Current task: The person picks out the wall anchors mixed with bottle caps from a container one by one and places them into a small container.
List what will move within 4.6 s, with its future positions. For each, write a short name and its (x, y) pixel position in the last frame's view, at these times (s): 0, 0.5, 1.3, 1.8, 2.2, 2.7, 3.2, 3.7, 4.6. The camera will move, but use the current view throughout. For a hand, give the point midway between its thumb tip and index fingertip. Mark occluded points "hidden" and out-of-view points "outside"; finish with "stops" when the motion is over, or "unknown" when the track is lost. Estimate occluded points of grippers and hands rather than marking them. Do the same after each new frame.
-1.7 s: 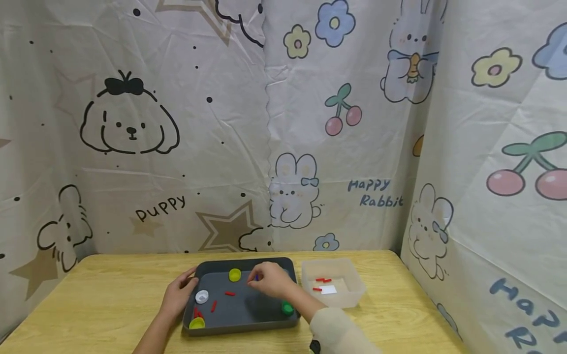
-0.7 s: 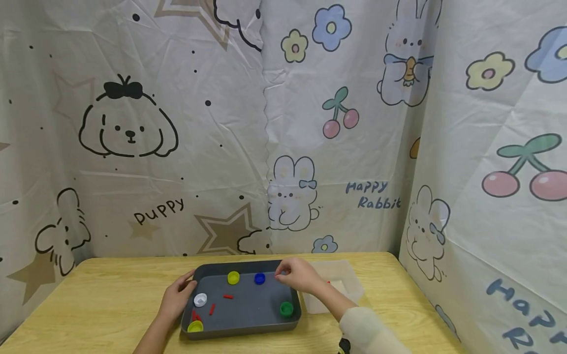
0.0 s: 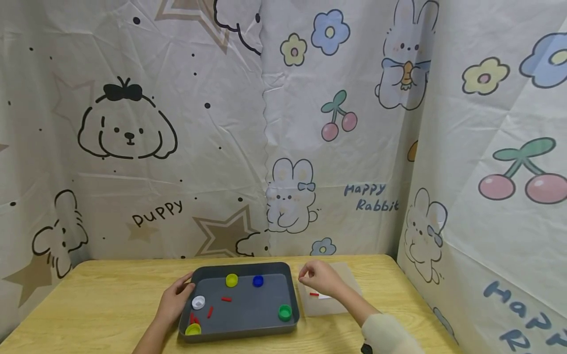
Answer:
red wall anchor: (303, 276) (316, 284) (323, 284) (323, 296) stops
right hand: (299, 276) (315, 280) (324, 282) (324, 283) (313, 275) (295, 272) (273, 277) (255, 282) (231, 290)

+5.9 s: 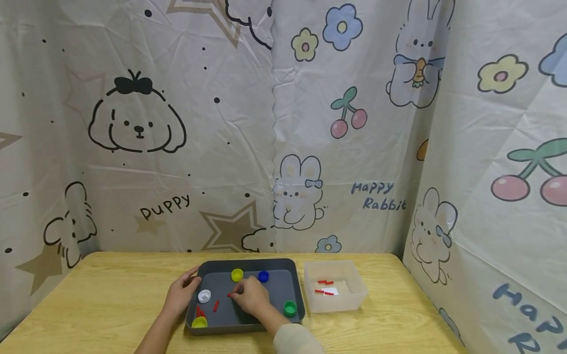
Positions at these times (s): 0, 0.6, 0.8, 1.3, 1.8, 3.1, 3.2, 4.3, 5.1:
red wall anchor: (231, 294) (239, 293) (244, 291) (252, 288) (261, 285) (311, 272) (315, 274) (331, 277) (330, 279)
right hand: (234, 293) (243, 290) (246, 289) (253, 286) (264, 283) (312, 270) (315, 271) (331, 276) (329, 276)

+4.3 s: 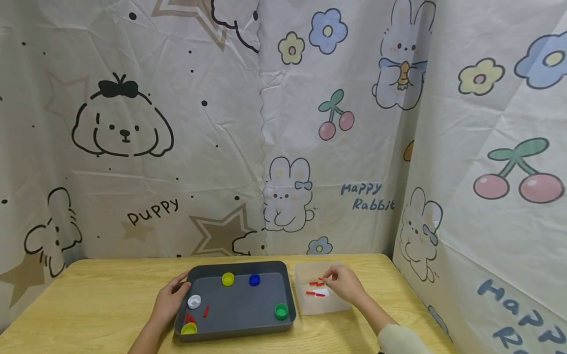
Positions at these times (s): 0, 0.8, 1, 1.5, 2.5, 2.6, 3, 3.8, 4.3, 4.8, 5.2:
right hand: (322, 278) (320, 277) (320, 277) (315, 271) (264, 276) (258, 279) (237, 291) (215, 305) (209, 306) stops

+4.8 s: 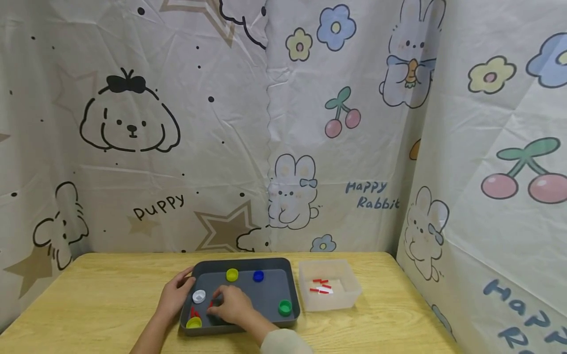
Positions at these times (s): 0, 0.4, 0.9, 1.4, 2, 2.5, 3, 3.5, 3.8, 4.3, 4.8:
red wall anchor: (210, 306) (210, 305) (211, 305) (214, 302) (224, 297) (236, 292) (246, 287) (260, 280) (269, 276) (283, 272) (297, 268)
right hand: (212, 302) (210, 302) (212, 304) (214, 303) (224, 300) (234, 295) (246, 287) (258, 281) (267, 278) (280, 271) (296, 267)

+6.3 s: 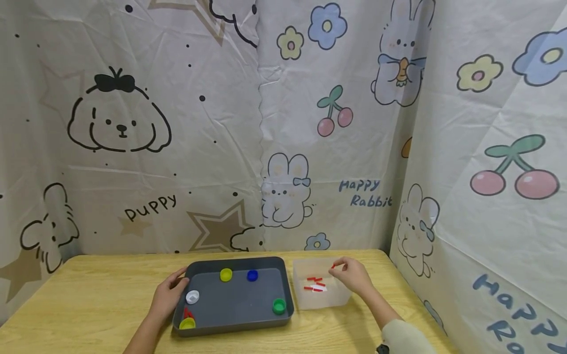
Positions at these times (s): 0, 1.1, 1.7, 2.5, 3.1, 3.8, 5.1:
red wall anchor: (334, 265) (332, 268) (331, 268) (332, 288) stops
right hand: (330, 266) (328, 269) (328, 269) (328, 266) (304, 260) (268, 269) (206, 309)

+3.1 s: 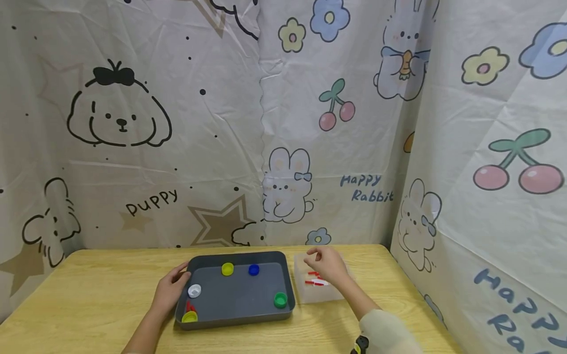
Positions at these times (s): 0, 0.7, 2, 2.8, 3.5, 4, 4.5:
right hand: (305, 255) (269, 264) (208, 303) (195, 305) stops

